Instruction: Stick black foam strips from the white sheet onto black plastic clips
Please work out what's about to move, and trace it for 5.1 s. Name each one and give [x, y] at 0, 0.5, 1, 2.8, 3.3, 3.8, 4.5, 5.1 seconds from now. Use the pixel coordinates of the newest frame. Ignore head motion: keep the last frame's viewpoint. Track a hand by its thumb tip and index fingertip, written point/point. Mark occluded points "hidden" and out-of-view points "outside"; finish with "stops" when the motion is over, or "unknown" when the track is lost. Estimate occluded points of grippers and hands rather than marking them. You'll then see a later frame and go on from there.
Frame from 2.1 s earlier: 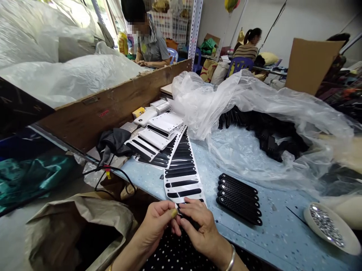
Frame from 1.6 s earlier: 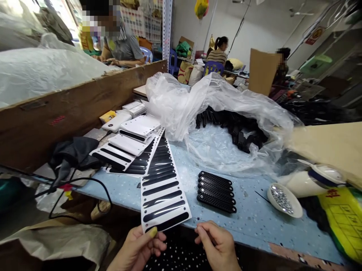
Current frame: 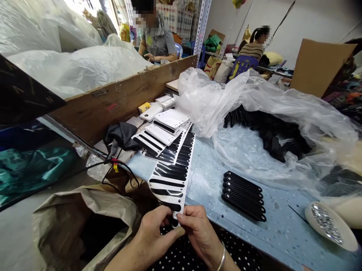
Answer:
black foam strip: [170, 219] [170, 216] [169, 223] hidden [221, 213] [227, 224] [250, 209] [234, 208]
left hand: [179, 227]/[175, 224] [178, 221]/[175, 237] [172, 232]/[179, 226] unknown
right hand: [176, 217]/[177, 226] [175, 215]/[173, 229] [177, 221]/[172, 230] [192, 210]/[184, 203] unknown

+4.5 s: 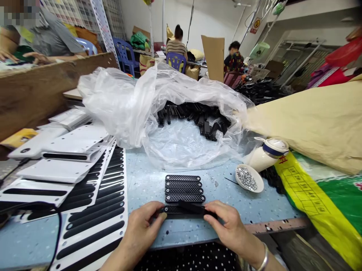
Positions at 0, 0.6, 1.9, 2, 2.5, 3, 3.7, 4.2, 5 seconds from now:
black foam strip: [196, 209] [181, 216] [177, 218] [177, 218] [177, 217] [177, 215] [178, 215] [178, 215] [181, 223]
black perforated plastic clip: [184, 212] [180, 219] [178, 222] [177, 222] [177, 221] [177, 220] [178, 220] [178, 220] [181, 226]
left hand: [162, 213]/[166, 210] [159, 221]/[164, 212] [160, 221]/[164, 212] [160, 221]/[164, 212] [160, 221]/[165, 212] [159, 219]/[165, 215] [160, 219]/[166, 216] [160, 218]/[165, 215] outside
right hand: [207, 214]/[202, 213] [200, 218]/[192, 217] [196, 218]/[191, 219] [196, 218]/[190, 218] [194, 218]/[187, 218] [194, 217]/[189, 218] [192, 219]/[188, 218] [197, 224]/[191, 213] outside

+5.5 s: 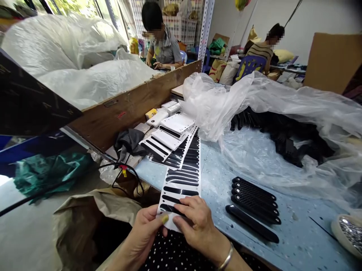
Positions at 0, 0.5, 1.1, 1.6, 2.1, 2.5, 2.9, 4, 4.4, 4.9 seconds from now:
black foam strip: [173, 210] [173, 203] [184, 208] [216, 197] [239, 210] [249, 212] [270, 217] [256, 208] [243, 201] [240, 202]
black perforated plastic clip: [256, 209] [256, 209] [256, 209] [256, 209] [256, 209] [256, 209] [256, 209] [250, 200] [250, 201] [247, 200]
left hand: [172, 215]/[174, 216] [176, 208]/[178, 212] [179, 212]/[181, 212] unknown
right hand: [177, 217]/[174, 206] [179, 202]/[180, 217] [179, 210]/[175, 205] [222, 182]/[217, 181] [249, 217]/[245, 207] [286, 227]/[276, 216] [293, 228]/[291, 226] [279, 215]/[276, 212] [269, 207]/[266, 201] [266, 206]/[262, 201]

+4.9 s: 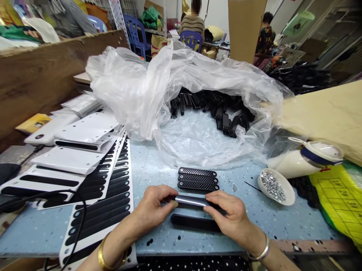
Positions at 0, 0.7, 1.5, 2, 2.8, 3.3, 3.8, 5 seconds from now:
left hand: [176, 202]/[180, 201] [176, 201]/[180, 200] [176, 201]/[180, 200] [176, 201]/[180, 200] [176, 200]/[179, 199] [176, 200]/[179, 199] [177, 199]/[179, 199] [180, 195]/[179, 201]

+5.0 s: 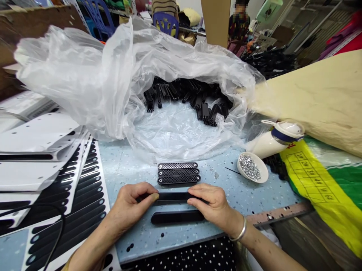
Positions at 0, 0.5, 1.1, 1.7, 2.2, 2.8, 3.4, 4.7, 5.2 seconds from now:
long white backing sheet: [72, 218] [72, 218] [29, 262] outside outside [51, 253] [71, 220] stops
black foam strip: hidden hidden outside outside outside outside [144, 248] [189, 173] [175, 184]
black perforated plastic clip: [179, 180] [179, 180] [179, 180] [179, 180] [179, 180] [179, 180] [179, 180] [176, 177] [175, 187]
left hand: [158, 194]/[158, 201] [158, 192]/[159, 199] outside outside outside outside [108, 269]/[114, 262] [162, 179]/[162, 178] [155, 190]/[160, 183]
right hand: [189, 200]/[185, 193] [209, 190]/[206, 187] outside outside outside [57, 261]/[72, 258] [132, 262]/[135, 249] [198, 177]/[194, 175] [192, 186]/[186, 183]

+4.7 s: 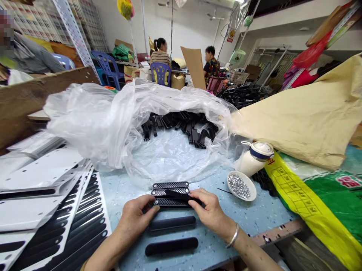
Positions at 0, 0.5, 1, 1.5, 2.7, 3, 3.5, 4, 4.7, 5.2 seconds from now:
long white backing sheet: [76, 235] [76, 235] [76, 235] [76, 235] [76, 235] [76, 235] [76, 235] [63, 270] outside outside
black foam strip: [182, 196] [171, 209] [167, 211] [167, 211] [168, 210] [168, 210] [173, 209] [172, 216] stops
black perforated plastic clip: [172, 202] [170, 213] [168, 215] [168, 216] [168, 215] [168, 214] [173, 213] [172, 220] stops
left hand: [159, 205]/[158, 204] [152, 217]/[157, 210] [150, 218]/[156, 213] [151, 217]/[156, 212] [151, 215]/[157, 212] [151, 215]/[158, 212] [152, 213]/[157, 210] outside outside outside
right hand: [191, 200]/[187, 199] [186, 210]/[181, 208] [183, 211]/[177, 210] [182, 212]/[177, 211] [179, 211]/[176, 210] [179, 212]/[176, 209] [203, 196]/[199, 197] outside outside outside

